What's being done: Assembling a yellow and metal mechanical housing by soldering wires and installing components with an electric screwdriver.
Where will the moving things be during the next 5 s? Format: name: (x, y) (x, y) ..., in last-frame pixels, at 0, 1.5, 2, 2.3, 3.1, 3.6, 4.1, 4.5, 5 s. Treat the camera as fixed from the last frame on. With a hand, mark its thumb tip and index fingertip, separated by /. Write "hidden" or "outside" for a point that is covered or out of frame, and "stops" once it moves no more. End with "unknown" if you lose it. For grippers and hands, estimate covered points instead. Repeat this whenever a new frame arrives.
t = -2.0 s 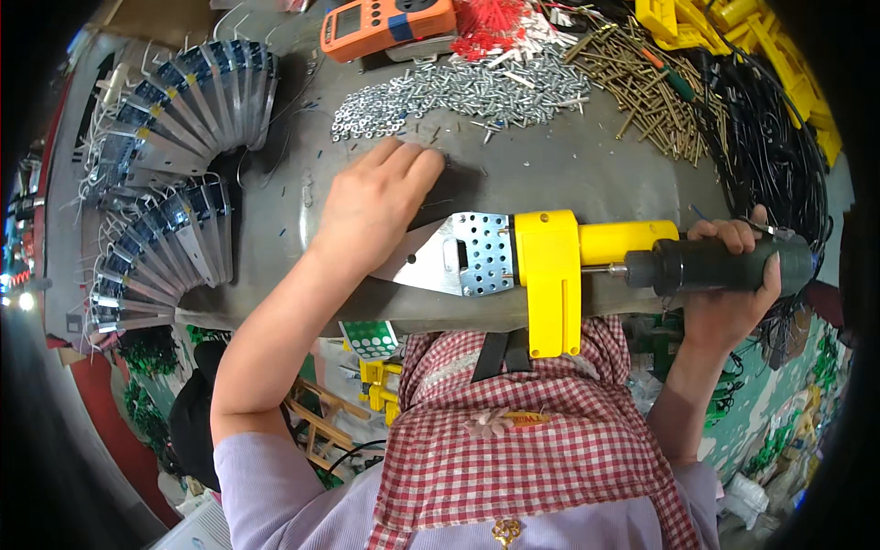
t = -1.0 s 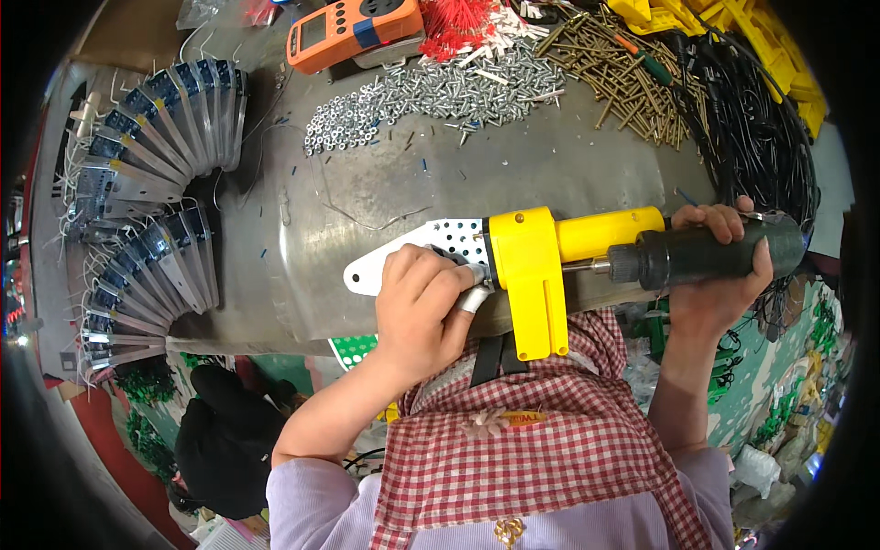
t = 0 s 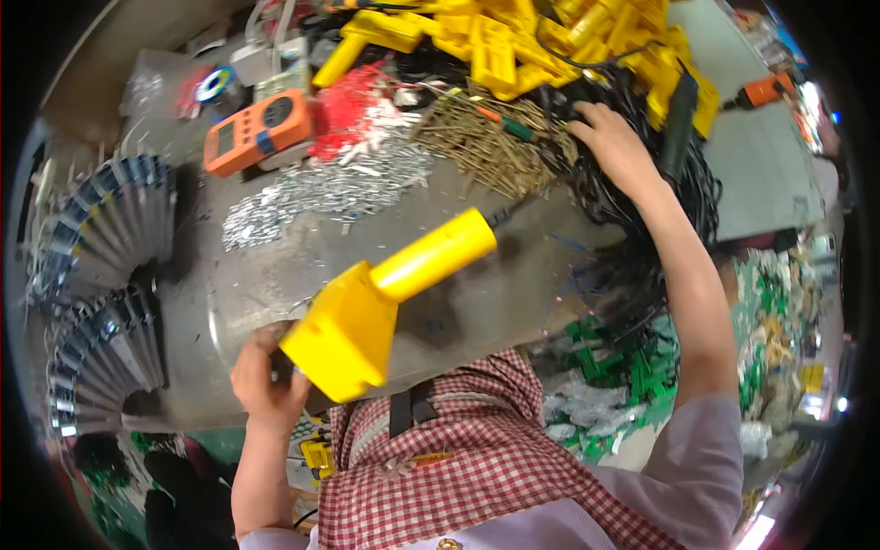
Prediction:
assembled yellow tool with metal plate: (344, 323) (224, 309) (224, 319) (189, 306) (278, 447) (233, 473) (233, 473) hidden hidden
black spacer ring: hidden hidden hidden hidden hidden (354, 266) (415, 279) (391, 285) (390, 307)
metal heating plate with perforated base: hidden hidden hidden hidden hidden hidden (86, 407) (282, 368) (299, 356)
left hand: (304, 351)/(282, 334) (321, 417)/(320, 403) (238, 384)/(216, 378) (231, 276)/(208, 220) (269, 451)/(261, 446) (148, 430)/(142, 430) (120, 402)/(99, 415) (346, 377)/(343, 333) (362, 331)/(371, 310)
right hand: (591, 139)/(575, 127) (329, 401)/(315, 393) (212, 243)/(208, 234) (269, 100)/(279, 70) (463, 63)/(467, 55) (396, 273)/(373, 259) (455, 296)/(440, 281) (417, 309)/(415, 282) (411, 335)/(393, 272)

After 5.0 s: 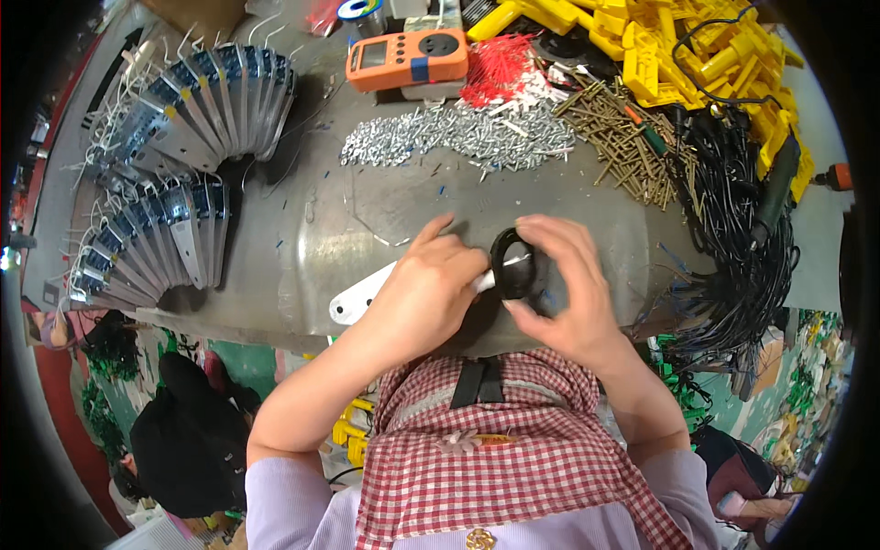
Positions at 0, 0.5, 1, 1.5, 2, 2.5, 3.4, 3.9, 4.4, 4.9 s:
black spacer ring: (513, 264) (510, 271) (506, 279) (503, 286) stops
metal heating plate with perforated base: (392, 291) (429, 295) (449, 294) (449, 294) (449, 294) (449, 294) hidden hidden (432, 294) (414, 289)
yellow plastic housing half: hidden (642, 70) (501, 246) (410, 195) (468, 201) (485, 229) (413, 183) (439, 241) (547, 270) (518, 266)
bunch of long brass screws: hidden hidden hidden (617, 113) (595, 188) (526, 221) hidden hidden (507, 285) hidden
left hand: (465, 284)/(482, 264) (488, 316)/(497, 268) (477, 270)/(486, 232) (396, 221)/(378, 184) (461, 234)/(436, 180) (484, 274)/(481, 203) (438, 219)/(415, 182) (456, 295)/(455, 235) (495, 316)/(500, 248) (489, 316)/(481, 244)
right hand: (514, 301)/(524, 230) (632, 99)/(642, 77) (597, 198)/(590, 168) (624, 122)/(624, 110) (590, 181)/(584, 160) (542, 269)/(535, 248) (502, 230)/(517, 204) (532, 306)/(518, 258) (602, 297)/(575, 250) (568, 300)/(552, 257)

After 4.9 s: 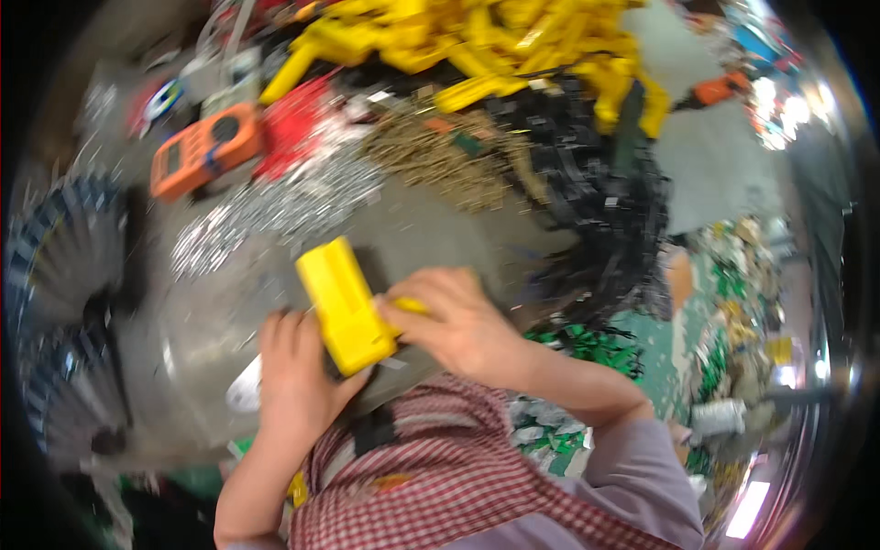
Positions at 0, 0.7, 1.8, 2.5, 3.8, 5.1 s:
dark green electric screwdriver: (627, 135) (557, 181) (528, 251) (529, 248) (530, 259) hidden
metal heating plate with perforated base: (282, 374) (287, 387) (298, 373) (309, 371) (298, 378) (301, 376)
yellow plastic housing half: (360, 323) (365, 339) (395, 326) stops
left hand: (358, 373)/(321, 315) (348, 378)/(319, 330) (383, 385)/(337, 305) (207, 329)/(188, 294) (321, 361)/(308, 352) (319, 364)/(317, 346)
right hand: (420, 338)/(386, 307) (555, 178)/(555, 152) (572, 223)/(545, 195) (572, 220)/(542, 188) (578, 232)/(553, 201) unknown

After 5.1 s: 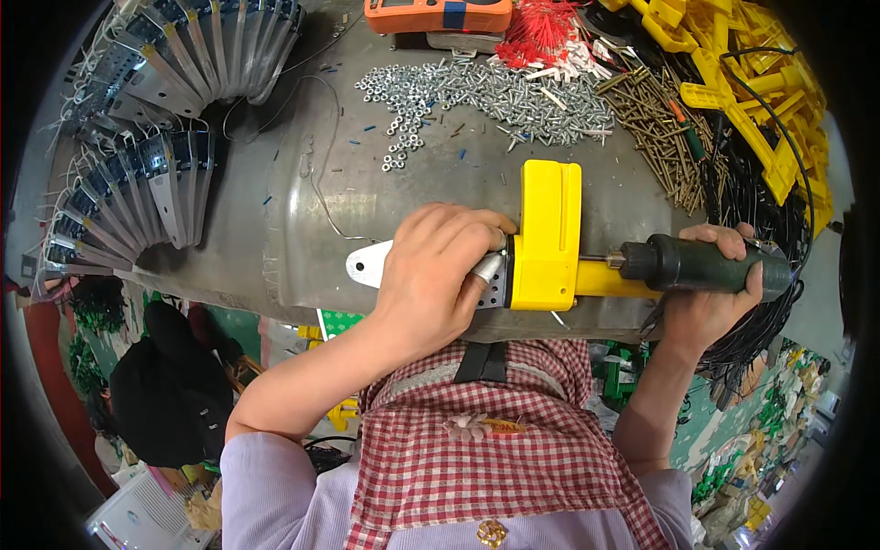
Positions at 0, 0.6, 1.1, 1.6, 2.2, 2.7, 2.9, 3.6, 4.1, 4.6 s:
dark green electric screwdriver: hidden (710, 288) (697, 291) (695, 299) (690, 298) (690, 295) (694, 290) (699, 286) (695, 285) (710, 276)
black spacer ring: (509, 271) (500, 256) (503, 258) (505, 259) (493, 261) (495, 256) (491, 253) (504, 252) stops
metal heating plate with perforated base: (437, 269) (435, 257) (424, 254) (436, 259) (429, 255) stops
yellow plastic housing half: (557, 264) (545, 257) (530, 249) (550, 249) (542, 254) (542, 249) (540, 245) (549, 244) stops
left hand: (471, 266)/(488, 247) (502, 285)/(489, 198) (499, 280)/(481, 201) (375, 187)/(386, 167) (468, 294)/(463, 293) (470, 292)/(464, 288) (462, 288)/(457, 288) (475, 291)/(475, 268) (468, 289)/(481, 275) (464, 287)/(487, 267)

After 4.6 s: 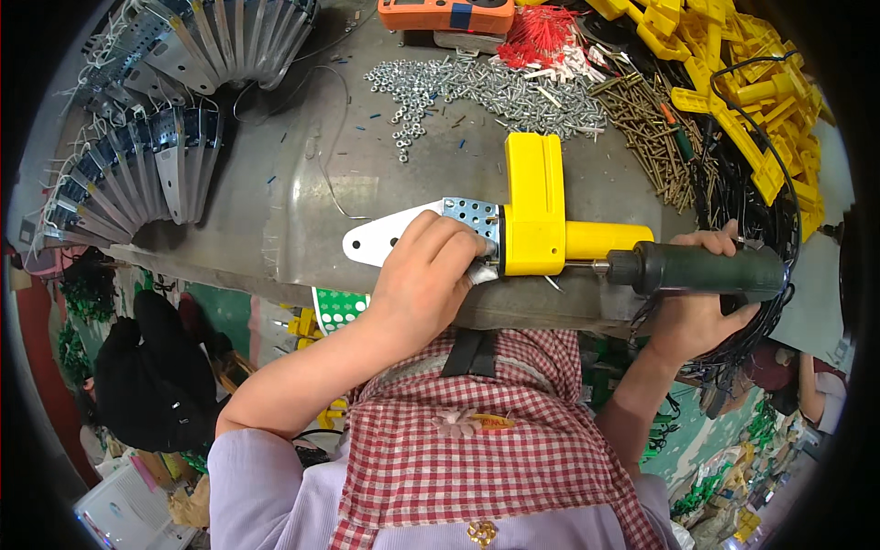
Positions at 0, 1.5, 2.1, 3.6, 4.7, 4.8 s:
dark green electric screwdriver: (698, 269) (685, 279) (687, 273) (674, 281) (794, 223) (794, 223)
black spacer ring: (502, 239) (491, 238) (495, 242) (478, 243) (459, 235) (457, 234)
metal heating plate with perforated base: (429, 238) (423, 234) (429, 240) (412, 242) (397, 213) (418, 212)
yellow plastic housing half: (545, 231) (536, 233) (539, 234) (524, 235) (478, 236) (496, 242)
black power cord: hidden hidden hidden hidden (725, 204) (765, 200)
left hand: (458, 272)/(481, 251) (454, 269)/(477, 252) (389, 171)/(397, 142) (449, 284)/(462, 263) (384, 226)/(391, 197) (403, 192)/(422, 165)
right hand: (758, 300)/(734, 220) (731, 279)/(722, 242) (747, 296)/(721, 227) (725, 280)/(716, 244) (719, 217)/(728, 215) (760, 210)/(761, 212)

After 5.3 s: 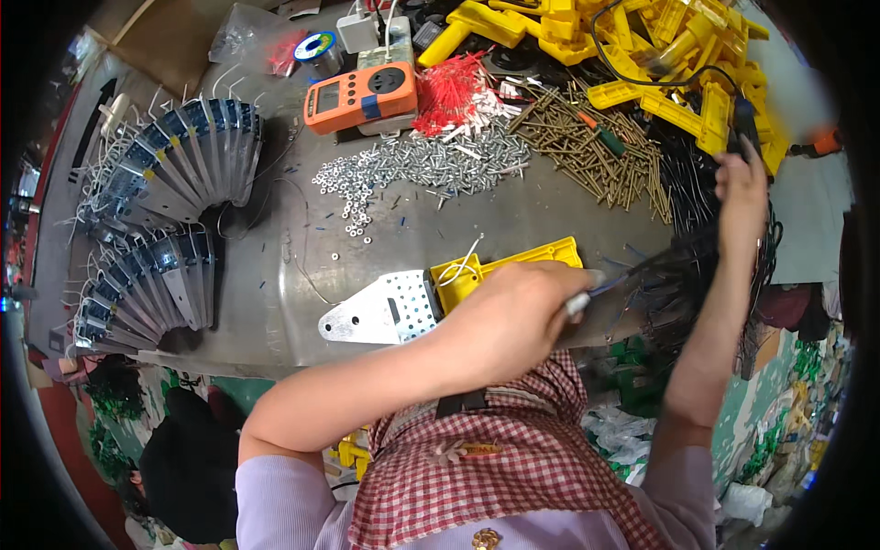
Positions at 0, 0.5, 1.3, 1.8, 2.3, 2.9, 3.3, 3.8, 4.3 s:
black power cord: (667, 257) (650, 211) (615, 211) (623, 210) (626, 210) (633, 218) stops
small white insulating sleeve: hidden hidden (432, 247) (437, 258) (471, 235) (503, 213) (519, 254) (502, 268) (496, 268)
left hand: (573, 305)/(599, 266) (506, 175)/(508, 159) (442, 258)/(435, 233) (460, 273)/(443, 250) (482, 250)/(485, 233) (445, 159)/(450, 142) (483, 254)/(498, 235) (472, 245)/(463, 226) (467, 254)/(468, 237)
right hand: (728, 155)/(737, 137) (553, 182)/(547, 178) (497, 258)/(493, 261) (496, 273)/(497, 269) (518, 249)/(500, 213) (524, 204)/(512, 203) (518, 223)/(512, 216) (509, 255)/(519, 248) (503, 249)/(503, 237)

